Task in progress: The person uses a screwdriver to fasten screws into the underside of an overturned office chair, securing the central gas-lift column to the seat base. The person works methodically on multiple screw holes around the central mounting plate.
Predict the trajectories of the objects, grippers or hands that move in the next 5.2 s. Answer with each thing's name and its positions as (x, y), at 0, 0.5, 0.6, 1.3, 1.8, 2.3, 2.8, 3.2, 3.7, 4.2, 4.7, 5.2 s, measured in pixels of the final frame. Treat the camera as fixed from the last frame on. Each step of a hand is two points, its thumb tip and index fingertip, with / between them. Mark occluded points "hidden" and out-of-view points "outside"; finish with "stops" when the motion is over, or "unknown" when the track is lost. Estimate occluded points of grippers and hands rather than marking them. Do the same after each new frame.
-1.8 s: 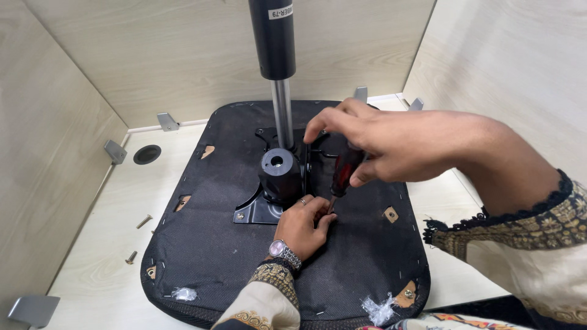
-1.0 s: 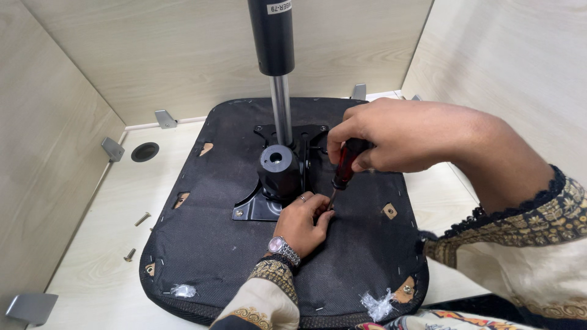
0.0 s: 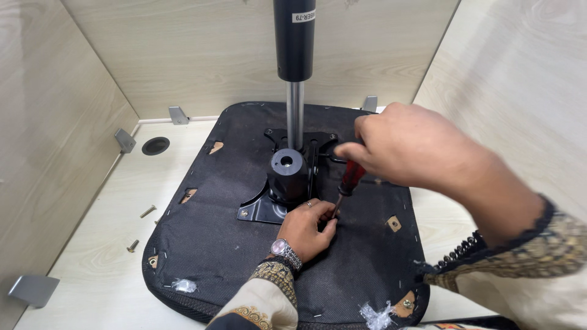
right hand: (344, 153)/(372, 155) (365, 169)/(351, 156) (370, 166)/(356, 155) (370, 166)/(356, 153) (342, 144)/(390, 168) (353, 165)/(362, 156) (351, 162)/(355, 145) (348, 149)/(390, 164) (366, 177)/(361, 163) (327, 148)/(363, 155) (352, 157)/(369, 147) (333, 163)/(359, 151)

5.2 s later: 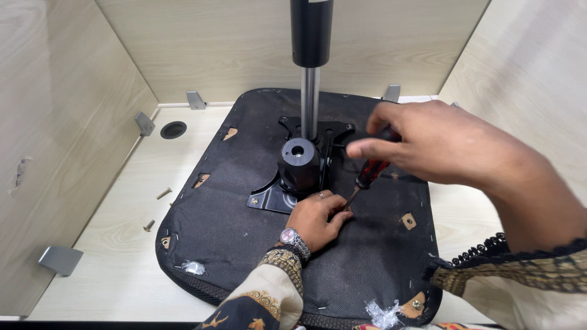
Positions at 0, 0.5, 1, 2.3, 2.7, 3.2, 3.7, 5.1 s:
red and black screwdriver: (371, 171) (370, 168) (372, 170) (353, 165) (374, 168) (375, 179) (360, 169) (368, 173)
right hand: (352, 152)/(380, 140) (356, 137)/(403, 156) (383, 162)/(386, 153) (345, 182)/(334, 147) (364, 148)/(395, 150) (368, 173)/(407, 156) (380, 175)/(366, 147) (357, 147)/(406, 162)

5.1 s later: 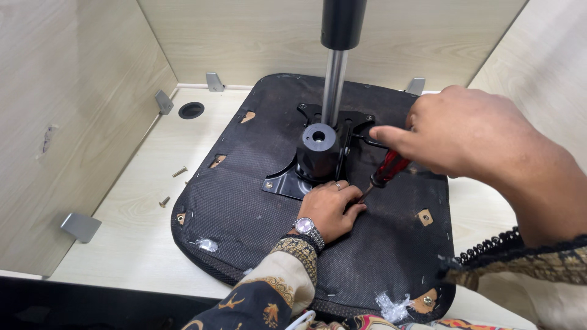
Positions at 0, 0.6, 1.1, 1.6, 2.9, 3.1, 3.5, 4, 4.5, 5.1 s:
red and black screwdriver: (390, 167) (399, 167) (406, 169) (389, 168) (407, 164) (403, 162) stops
right hand: (381, 139)/(431, 159) (430, 167)/(410, 155) (404, 148)/(450, 168) (404, 176)/(393, 160) (400, 143)/(439, 161) (415, 169)/(400, 154) (428, 153)/(401, 146) (391, 168)/(403, 146) (390, 139)/(430, 158) (418, 155)/(416, 144)

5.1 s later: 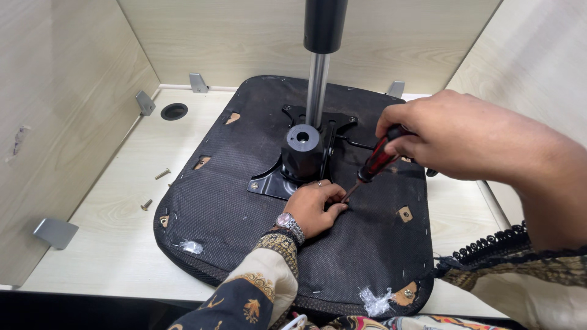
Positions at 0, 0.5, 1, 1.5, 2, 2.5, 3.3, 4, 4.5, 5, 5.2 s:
right hand: (394, 153)/(392, 143) (377, 129)/(411, 147) (400, 164)/(391, 146) (394, 166)/(386, 150) (356, 140)/(412, 172) (383, 173)/(386, 157) (385, 163)/(385, 142) (358, 149)/(379, 138) (388, 152)/(415, 158) (382, 164)/(385, 142) (385, 162)/(383, 148)

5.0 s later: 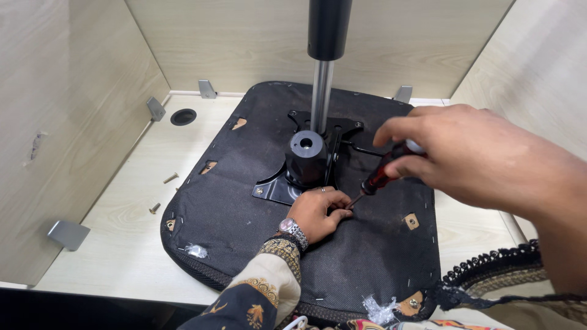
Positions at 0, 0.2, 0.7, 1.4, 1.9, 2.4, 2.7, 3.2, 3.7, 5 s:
right hand: (388, 172)/(391, 149) (391, 170)/(390, 156) (382, 138)/(437, 162) (414, 155)/(396, 147) (383, 134)/(421, 156) (388, 164)/(404, 157) (368, 150)/(420, 174) (394, 170)/(390, 155) (363, 152)/(415, 171) (387, 186)/(390, 157)

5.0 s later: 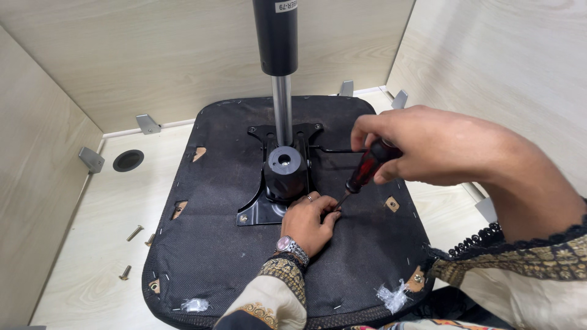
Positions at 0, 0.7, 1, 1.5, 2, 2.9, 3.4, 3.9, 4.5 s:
red and black screwdriver: (365, 169) (361, 172) (357, 168) (295, 144) (233, 178) (291, 134) (422, 96) (409, 108) (388, 113)
metal screw: (150, 240) (150, 240) (150, 240) (150, 240) (150, 240) (244, 170) (311, 119) (332, 117) (327, 116)
left hand: (338, 214)/(334, 207) (340, 215)/(336, 210) (339, 214)/(335, 210) (257, 203)/(257, 195) (143, 252)/(133, 238) (169, 155)/(165, 146) (317, 118)/(316, 109) (333, 117)/(332, 114) (331, 116)/(324, 117)
right hand: (372, 181)/(365, 153) (340, 150)/(398, 178) (345, 189)/(349, 155) (263, 183)/(259, 171) (190, 192)/(195, 182) (234, 128)/(242, 120) (374, 88)/(378, 88) (378, 110)/(386, 105) (363, 119)/(368, 112)

